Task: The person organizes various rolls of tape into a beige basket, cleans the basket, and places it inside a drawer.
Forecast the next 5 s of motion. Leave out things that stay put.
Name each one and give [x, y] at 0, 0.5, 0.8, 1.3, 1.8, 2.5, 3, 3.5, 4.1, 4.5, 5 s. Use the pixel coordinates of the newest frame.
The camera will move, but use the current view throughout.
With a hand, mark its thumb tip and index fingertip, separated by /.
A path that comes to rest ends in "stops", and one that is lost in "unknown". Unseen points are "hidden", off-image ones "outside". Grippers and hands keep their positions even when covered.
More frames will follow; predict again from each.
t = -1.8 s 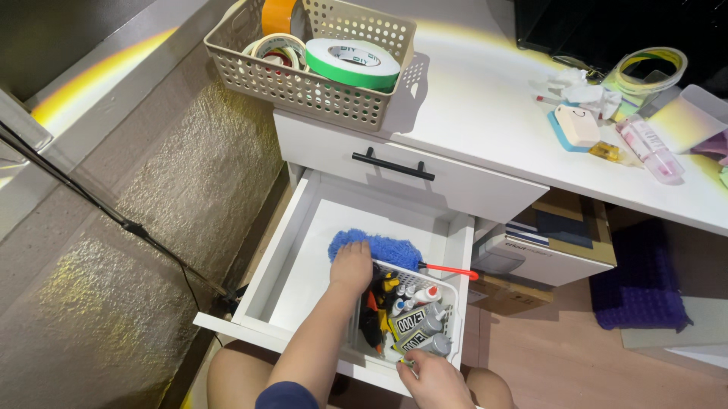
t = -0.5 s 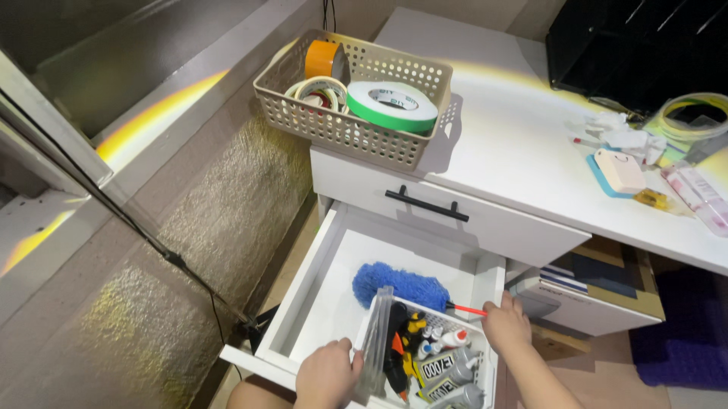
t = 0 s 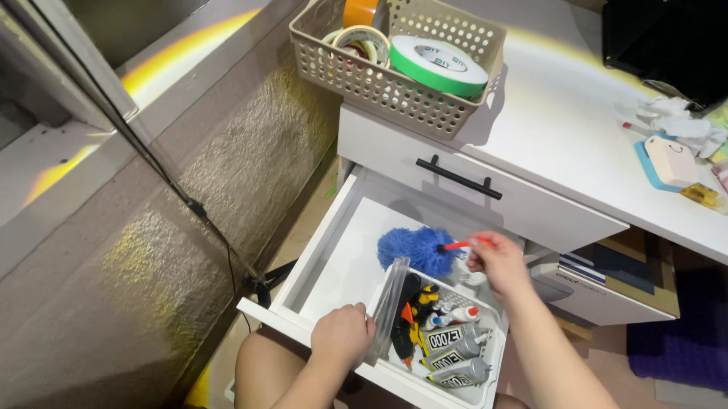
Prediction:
blue duster with red handle: [423, 249] [460, 235] [483, 268] [503, 305] [609, 354] [558, 369] [493, 273] [402, 224] [329, 301] [338, 280] [327, 259]
right hand: [472, 242]/[469, 239] [467, 252]/[461, 246] [492, 261]/[488, 263] [517, 304]/[522, 307] [647, 368]/[644, 371] [611, 370]/[604, 367] [537, 292]/[537, 288] [436, 216]/[432, 218] [349, 267]/[347, 278] [391, 249]/[380, 258] [350, 285]/[339, 282]

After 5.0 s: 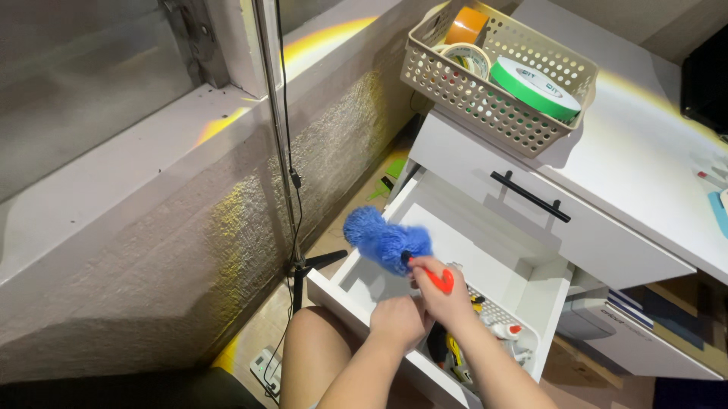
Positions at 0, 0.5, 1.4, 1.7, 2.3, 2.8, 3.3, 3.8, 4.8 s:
blue duster with red handle: [394, 247] [408, 264] outside [685, 403] outside outside [630, 396] outside [467, 329]
left hand: [430, 307]/[418, 320] [429, 306]/[418, 319] outside outside outside outside outside outside/[488, 380] [530, 377]/[530, 379]
right hand: [419, 270]/[407, 267] [450, 320]/[436, 309] outside outside outside outside outside outside outside

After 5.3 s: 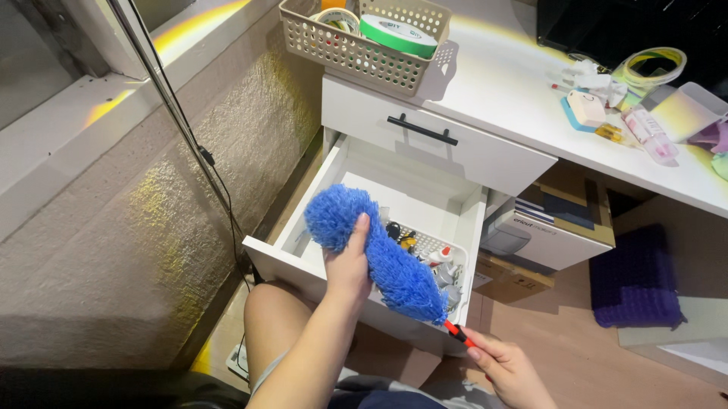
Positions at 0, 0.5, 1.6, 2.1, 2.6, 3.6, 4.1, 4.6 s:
blue duster with red handle: [387, 266] [416, 265] [429, 259] [523, 228] [524, 304] [447, 204] [375, 174] [310, 226]
left hand: [364, 219]/[351, 215] [299, 204]/[315, 200] [348, 224]/[355, 226] [303, 219]/[312, 224] [326, 246]/[309, 244] [328, 238]/[314, 252] stops
right hand: [471, 352]/[461, 331] [501, 351]/[491, 332] [505, 351]/[497, 331] [542, 328]/[544, 310] [531, 340]/[515, 321] [461, 207]/[462, 217] [383, 171]/[385, 188] [342, 189]/[339, 198]

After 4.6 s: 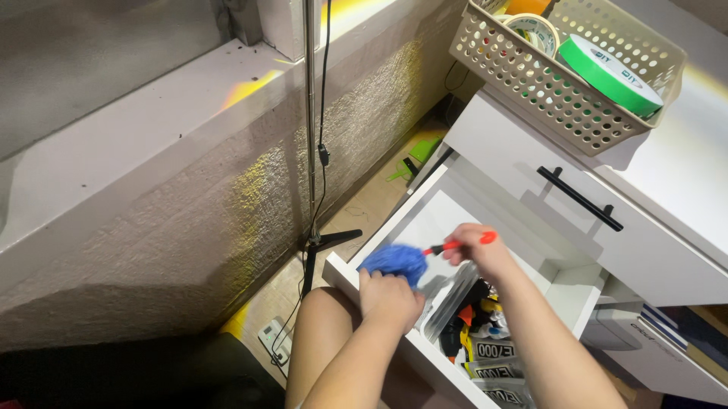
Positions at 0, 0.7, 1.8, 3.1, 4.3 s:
blue duster with red handle: [402, 261] [385, 264] [406, 257] [588, 402] outside
left hand: [418, 292]/[399, 290] [416, 291]/[402, 291] [418, 296]/[398, 308] [572, 378]/[522, 380] [533, 348]/[498, 369]
right hand: [454, 233]/[445, 242] [434, 253]/[425, 258] [447, 292]/[438, 291] outside outside

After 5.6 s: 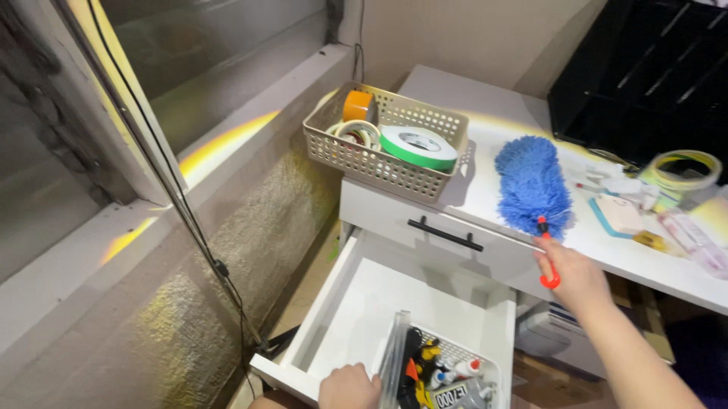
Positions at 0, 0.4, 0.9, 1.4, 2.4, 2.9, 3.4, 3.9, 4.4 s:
blue duster with red handle: [535, 195] [537, 172] [554, 175] stops
beige perforated basket: [387, 145] [387, 145] [387, 144] [449, 159] [461, 167] stops
green tape roll with white sides: [417, 147] [417, 147] [417, 147] [417, 147] [485, 165] [479, 243] outside [383, 322] [350, 348]
left hand: [377, 375]/[359, 379] [376, 375]/[361, 385] [373, 374]/[359, 380] [374, 374]/[360, 383] [374, 375]/[360, 381] [371, 374]/[358, 377] [396, 357]/[390, 367] [363, 320]/[353, 294] [349, 328]/[352, 311]
right hand: [539, 257]/[535, 241] [566, 223]/[537, 199] [432, 181]/[450, 176] [498, 198]/[514, 205] [484, 181]/[495, 167] [462, 296]/[479, 264] outside outside/[461, 408] outside/[446, 408]

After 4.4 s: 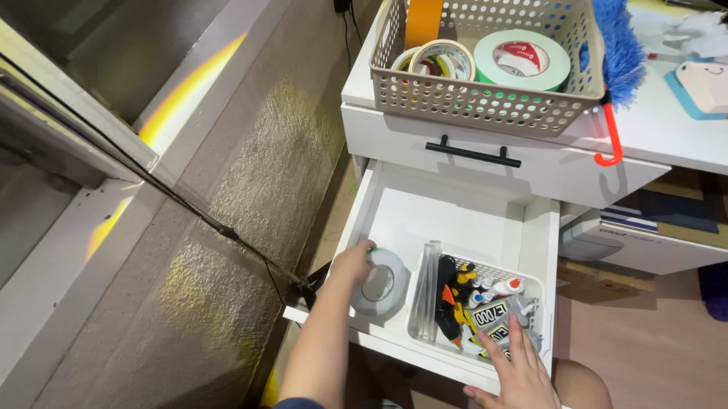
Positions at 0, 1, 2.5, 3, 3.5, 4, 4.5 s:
green tape roll with white sides: [378, 282] [378, 287] hidden hidden hidden [386, 341] [386, 341]
stacked pair of green tape rolls: [521, 61] [521, 61] [524, 57] [521, 53] outside [405, 203] [376, 247]
left hand: [373, 265]/[374, 248] [383, 314]/[370, 304] [539, 89]/[519, 72] [523, 84]/[523, 65] [525, 39]/[556, 8] [413, 236]/[409, 204] [396, 279]/[391, 264]

